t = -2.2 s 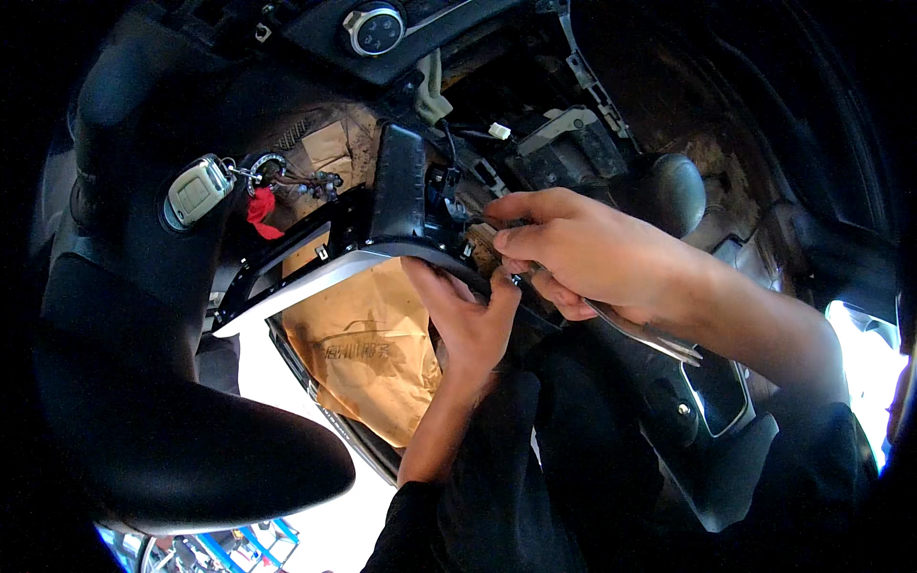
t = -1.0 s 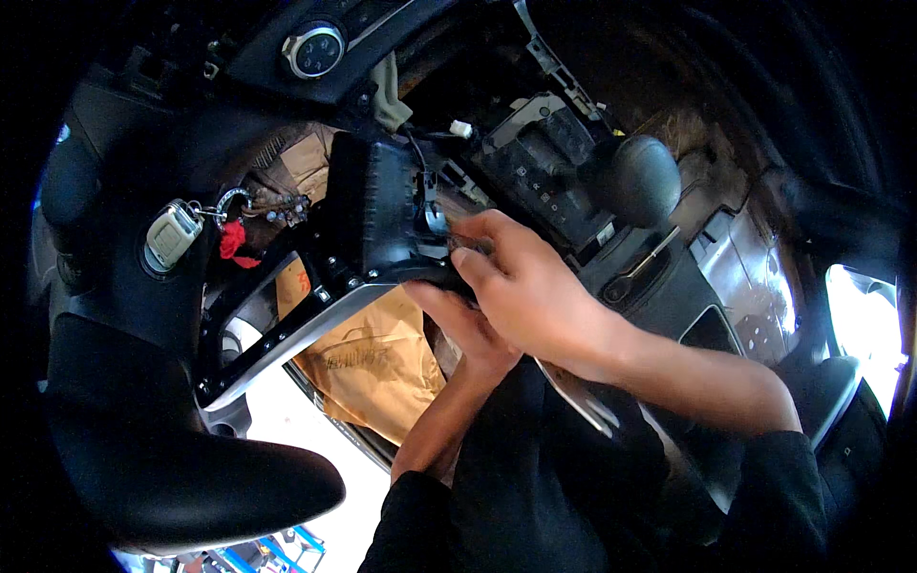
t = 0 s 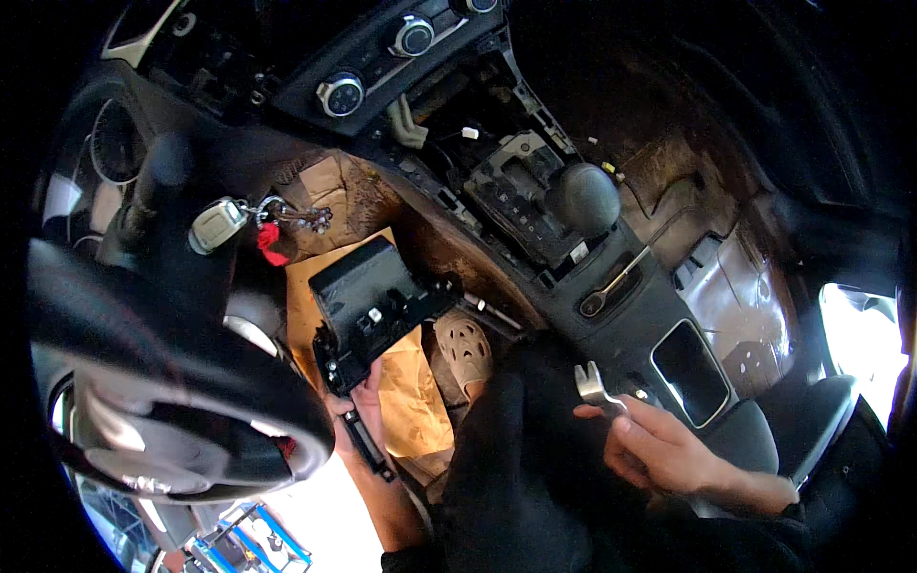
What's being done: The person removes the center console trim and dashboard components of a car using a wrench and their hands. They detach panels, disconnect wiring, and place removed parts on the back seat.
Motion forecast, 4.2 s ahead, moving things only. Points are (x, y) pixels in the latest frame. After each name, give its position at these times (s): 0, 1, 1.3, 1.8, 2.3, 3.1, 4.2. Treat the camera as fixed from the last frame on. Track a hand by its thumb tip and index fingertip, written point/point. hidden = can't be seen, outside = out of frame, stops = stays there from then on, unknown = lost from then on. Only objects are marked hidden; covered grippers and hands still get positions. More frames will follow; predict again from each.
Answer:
black and silver console trim panel: (370, 327) outside outside hidden hidden hidden hidden
forked metal pry tool: (613, 407) (641, 409) (640, 391) (643, 369) (625, 376) (633, 344) (628, 347)
left hand: (346, 402)/(332, 343) outside unknown
right hand: (615, 419)/(583, 411) (621, 450)/(609, 427) (630, 431)/(615, 418) (632, 400)/(621, 398) (619, 403)/(608, 404) (619, 376)/(606, 373) (616, 379)/(605, 371)

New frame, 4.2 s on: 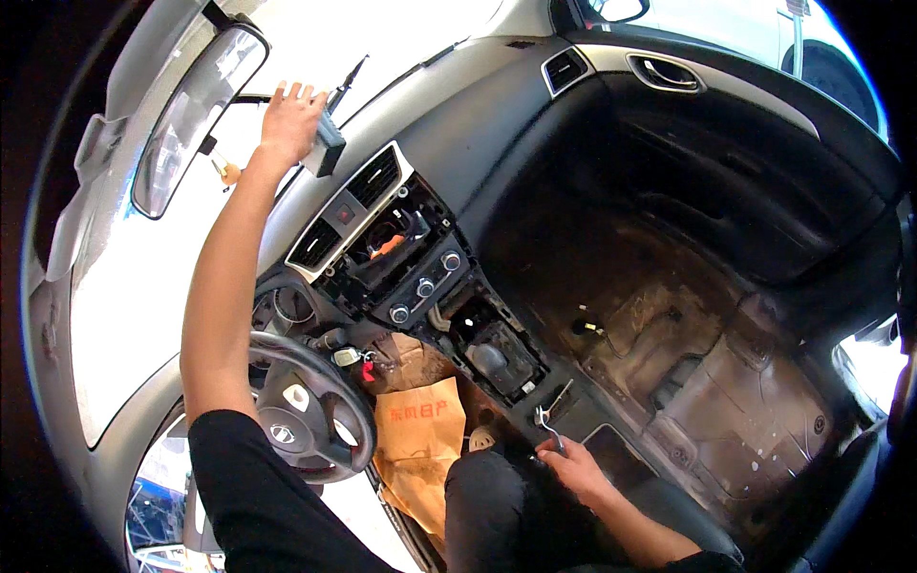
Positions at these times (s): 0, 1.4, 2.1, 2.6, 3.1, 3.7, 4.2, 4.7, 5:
forked metal pry tool: (555, 437) (568, 438) (561, 434) (584, 439) (599, 443) (600, 444) (609, 429) (651, 443) (806, 518)
left hand: (301, 126)/(325, 88) (341, 128)/(323, 104) (425, 122)/(412, 117) (465, 405)/(469, 397) (462, 337)/(458, 317) (482, 303)/(478, 293) (471, 373)/(471, 357) (480, 350)/(474, 334) (464, 354)/(454, 344)
right hand: (542, 454)/(542, 452) (554, 454)/(551, 455) (550, 452)/(548, 454) (562, 459)/(561, 454) (571, 460)/(570, 454) (570, 458)/(571, 452) (579, 454)/(594, 425) (652, 488)/(671, 445) (785, 544)/(806, 529)

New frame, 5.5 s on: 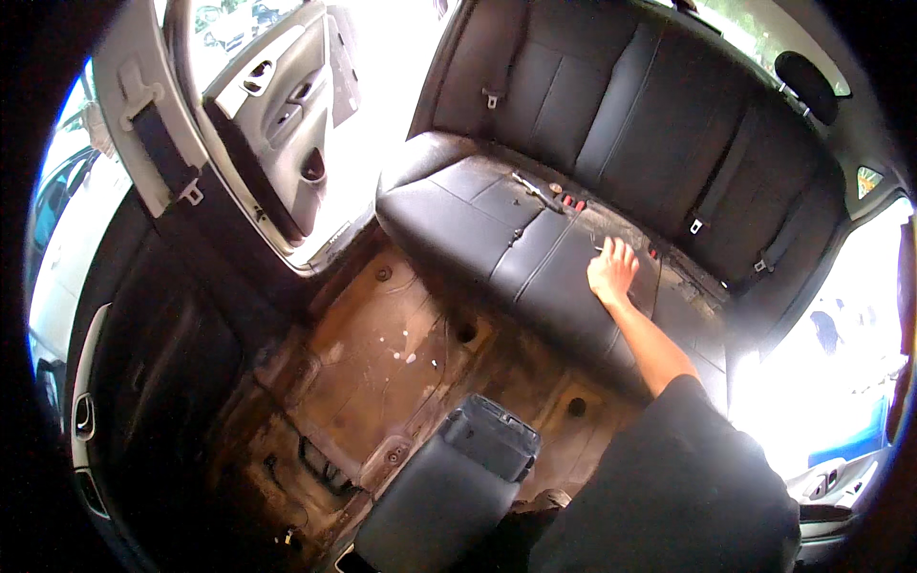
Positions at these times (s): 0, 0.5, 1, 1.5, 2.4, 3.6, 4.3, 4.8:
left hand: outside outside outside outside outside outside outside (509, 479)/(456, 456)
right hand: (599, 257)/(607, 239) (547, 213)/(554, 204) (552, 209)/(551, 206) (585, 243)/(582, 233) outside outside outside (548, 197)/(545, 192)

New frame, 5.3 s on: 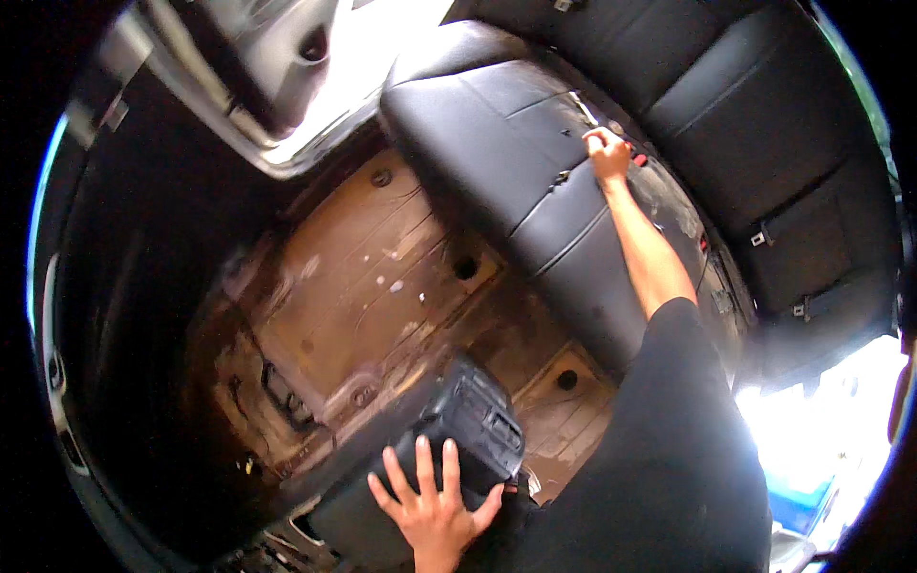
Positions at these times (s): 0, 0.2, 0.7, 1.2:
left hand: (496, 486)/(447, 450) (492, 481)/(443, 445) (512, 444)/(488, 420) (503, 444)/(489, 426)
right hand: (588, 138)/(581, 135) (552, 164)/(535, 152) (557, 179)/(553, 163) (361, 194)/(349, 166)

